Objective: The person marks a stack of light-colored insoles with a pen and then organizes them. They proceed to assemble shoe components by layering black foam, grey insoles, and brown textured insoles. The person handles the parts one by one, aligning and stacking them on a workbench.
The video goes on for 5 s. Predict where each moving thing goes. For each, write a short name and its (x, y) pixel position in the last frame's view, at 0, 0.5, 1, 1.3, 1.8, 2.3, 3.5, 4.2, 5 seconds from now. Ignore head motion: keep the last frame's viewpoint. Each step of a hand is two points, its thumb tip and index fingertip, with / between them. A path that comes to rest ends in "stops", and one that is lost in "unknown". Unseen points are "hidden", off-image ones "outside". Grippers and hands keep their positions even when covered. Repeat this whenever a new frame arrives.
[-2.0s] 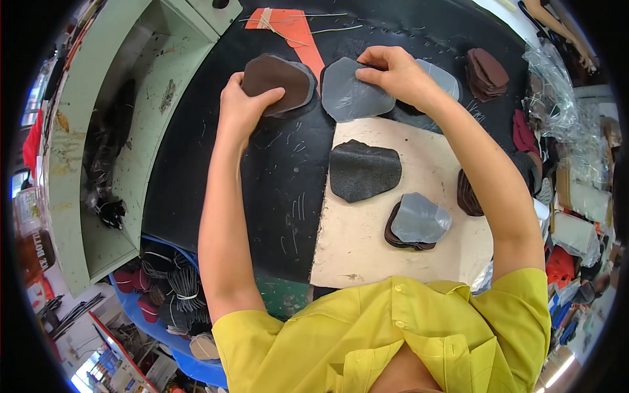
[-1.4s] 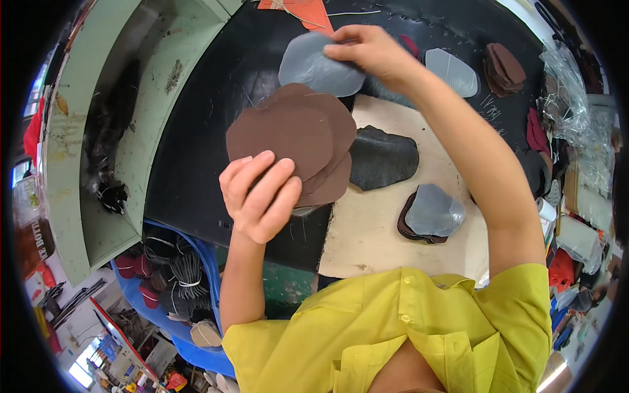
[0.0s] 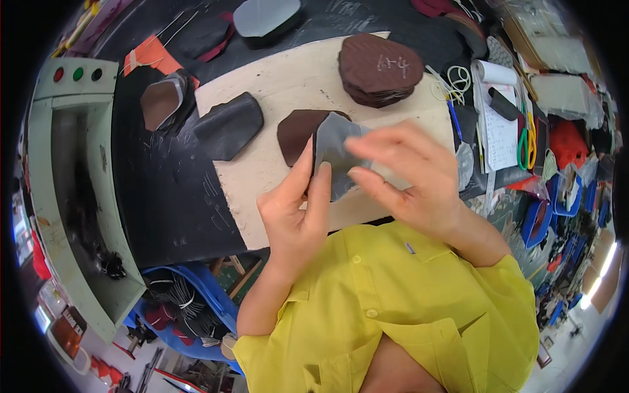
black insole piece with peelable backing: (339, 152) (369, 162) (376, 172) (378, 162) (227, 145) (363, 205) (373, 211) stops
stack of black insole pieces with brown backs: (300, 136) (300, 136) (300, 136) (300, 136) (300, 136) (300, 136) (298, 131) (352, 173) (380, 175)
translucent backing film: hidden hidden hidden hidden hidden hidden hidden (348, 166) (387, 163)
left hand: (327, 173)/(317, 136) (360, 190)/(368, 150) (354, 188)/(360, 199) (352, 184)/(351, 177) (217, 187)/(205, 160) (365, 198)/(360, 182) (282, 143)/(270, 129) (302, 170)/(327, 162) (370, 196)/(368, 174)
right hand: (360, 171)/(356, 139) (386, 189)/(384, 185) (390, 199)/(396, 201) (407, 195)/(413, 197) (433, 206)/(435, 201) (423, 220)/(426, 205) (443, 183)/(446, 174) (383, 191)/(378, 176) (390, 189)/(401, 184)

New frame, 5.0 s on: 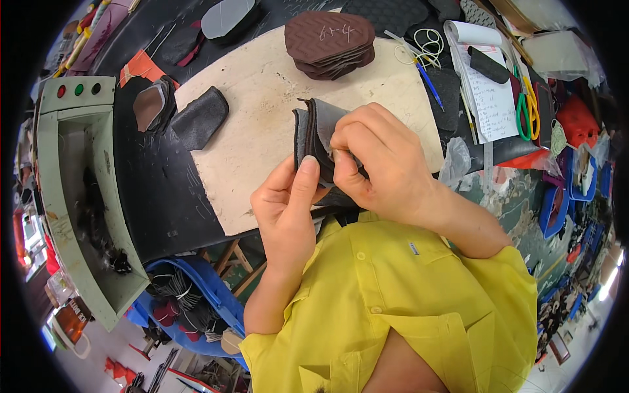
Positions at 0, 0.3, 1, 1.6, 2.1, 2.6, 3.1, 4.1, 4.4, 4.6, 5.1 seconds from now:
stack of black insole pieces with brown backs: (322, 140) (323, 149) (317, 148) (333, 161) (322, 171) (213, 176) (286, 168) (335, 167) stops
black insole piece with peelable backing: hidden hidden hidden hidden hidden hidden hidden (240, 173) (304, 147) (311, 138) (334, 145)
translucent backing film: (331, 128) (333, 136) (359, 138) hidden hidden hidden hidden hidden hidden hidden hidden
left hand: (316, 165)/(317, 144) (311, 159)/(314, 145) (300, 172)/(292, 153) (299, 186)/(296, 161) (271, 182)/(301, 169) (180, 198)/(192, 177) (232, 191)/(253, 171) (199, 185)/(209, 162) (281, 181)/(272, 144) (301, 187)/(285, 138) (309, 183)/(305, 147)
right hand: (341, 156)/(345, 147) (346, 153)/(350, 141) (379, 112)/(384, 109) (345, 178)/(338, 142) (333, 183)/(327, 152) (394, 138)/(396, 77) (299, 203)/(273, 162) (338, 150)/(329, 127) (310, 178)/(304, 165) (319, 178)/(315, 168) (335, 177)/(335, 177)

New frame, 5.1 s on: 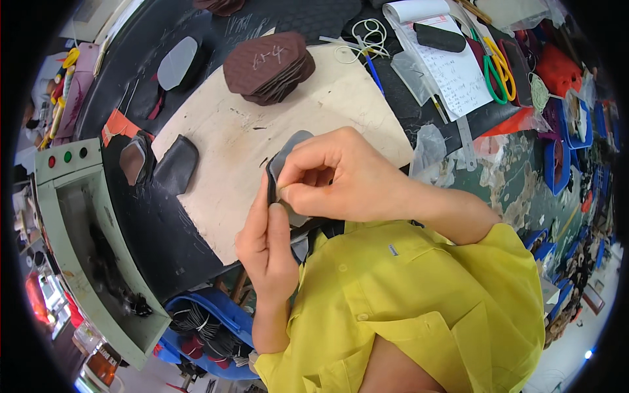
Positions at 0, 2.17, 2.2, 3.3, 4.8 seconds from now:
stack of black insole pieces with brown backs: (303, 184) (303, 184) (303, 184) (303, 184) (236, 198)
black insole piece with peelable backing: (286, 167) (170, 190) (165, 203) (321, 216) hidden
left hand: (272, 207)/(262, 174) (151, 207)/(140, 172) (149, 210)/(134, 177) (293, 204)/(279, 186) (234, 205)/(202, 182)
right hand: (290, 198)/(292, 198) (432, 189)/(427, 181) (436, 194)/(431, 187) (326, 204)/(328, 185) (235, 196)/(217, 182)

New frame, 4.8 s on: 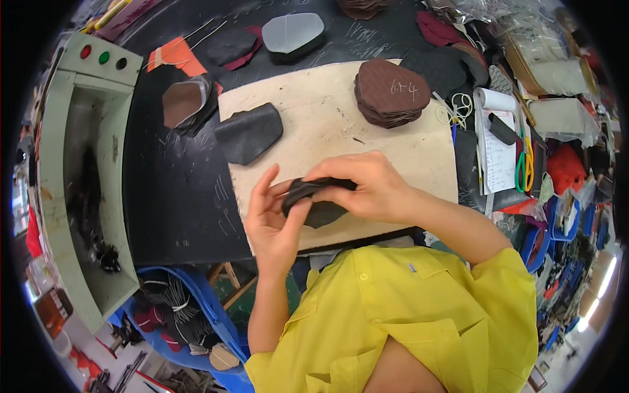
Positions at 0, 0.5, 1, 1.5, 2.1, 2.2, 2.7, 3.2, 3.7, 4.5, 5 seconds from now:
stack of brown and grey insole pieces: (187, 103) (187, 103) (187, 103) (187, 103) (168, 111) (166, 110) (158, 123) (150, 136) (152, 147) (154, 167) (312, 215)
black leather piece: (249, 134) (249, 134) (257, 125) (253, 91) (252, 86) stops
stack of black insole pieces with brown backs: (319, 199) (316, 156) (321, 181) (309, 157) (310, 142) stops
left hand: (307, 204)/(276, 167) (265, 172)/(250, 153) (284, 151)/(264, 116) (285, 110)/(273, 74) (167, 104)/(161, 84) (168, 104)/(164, 82) (168, 116)/(165, 109) (155, 133)/(149, 125) (156, 143)/(149, 134) (160, 173)/(148, 162) (318, 232)/(287, 194)
right hand: (322, 198)/(308, 176) (313, 151)/(314, 136) (316, 181)/(308, 165) (300, 155)/(300, 135) (359, 191)/(362, 179) (375, 192)/(378, 181) (403, 195)/(405, 187) (409, 196)/(413, 189) (404, 198)/(407, 194) (387, 202)/(394, 185) (327, 235)/(319, 193)

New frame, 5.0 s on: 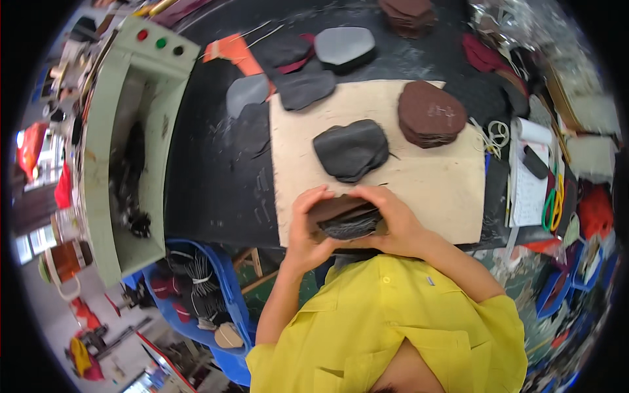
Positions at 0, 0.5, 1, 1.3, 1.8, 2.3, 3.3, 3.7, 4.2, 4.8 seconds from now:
stack of brown and grey insole pieces: (345, 217) (358, 194) (327, 220) (300, 180) (241, 107) (247, 105) stops
black foam pieces: (252, 130) (252, 129) (239, 145) (264, 157) (219, 90) hidden hidden hidden hidden hidden
brown quilted insole piece with white marking: (432, 109) (432, 109) (432, 109) (432, 109) (432, 109) (432, 111) (360, 157) (440, 157) (417, 176) (385, 173)
single black insole piece with brown back: hidden hidden hidden hidden hidden (355, 142) (329, 126) (352, 150) hidden hidden
left hand: (347, 233)/(325, 193) (249, 135)/(229, 130) (253, 147)/(245, 136) (244, 175)/(268, 158) (228, 100)/(225, 90) (352, 178)/(355, 150) (308, 127)/(328, 130) (359, 188)/(364, 167) (365, 160)/(365, 148) (362, 136)/(362, 136)
right hand: (354, 237)/(354, 197) (358, 208)/(365, 189) (344, 220)/(328, 203) (297, 190)/(301, 171) (435, 111)/(444, 92) (440, 117)/(453, 93) (365, 144)/(364, 145) (454, 153)/(453, 140) (431, 162)/(429, 160) (386, 149)/(398, 153)

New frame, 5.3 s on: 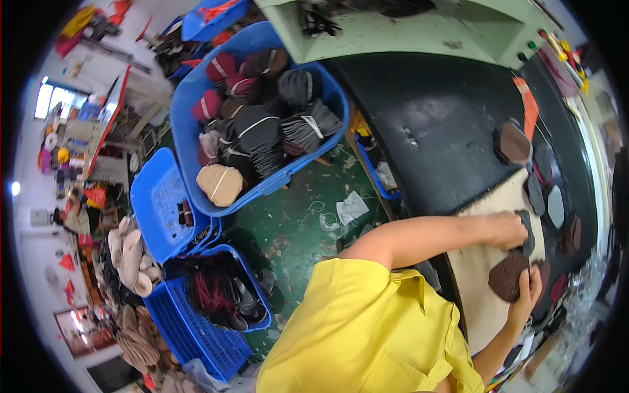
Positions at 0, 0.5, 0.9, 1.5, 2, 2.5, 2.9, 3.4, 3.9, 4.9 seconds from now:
brown quilted insole piece with white marking: (509, 277) (522, 264) (509, 272) (516, 290) (524, 261) (518, 269) (506, 303) (512, 296) (513, 270) (485, 313)
single black insole piece with brown back: hidden hidden hidden hidden hidden hidden (523, 241) (525, 234) (534, 216) (483, 278)
tied bundle of brown insole pieces: (267, 63) (268, 62) (268, 62) (269, 62) (235, 49) (210, 58) hidden hidden hidden hidden
left hand: (516, 248)/(512, 243) (510, 230)/(523, 231) (262, 57)/(259, 53) (272, 65)/(252, 60) (218, 81)/(221, 70) (207, 90)/(195, 86) (401, 104)/(406, 91) (513, 243)/(519, 239) (533, 205)/(530, 207) (461, 288)/(473, 285)
right hand: (526, 273)/(525, 273) (530, 262)/(525, 265) (524, 268)/(525, 265) (530, 293)/(527, 292) (539, 266)/(538, 260) (528, 278)/(532, 272) (509, 298)/(505, 298) (511, 291)/(509, 290) (516, 257)/(515, 261) (484, 309)/(484, 305)

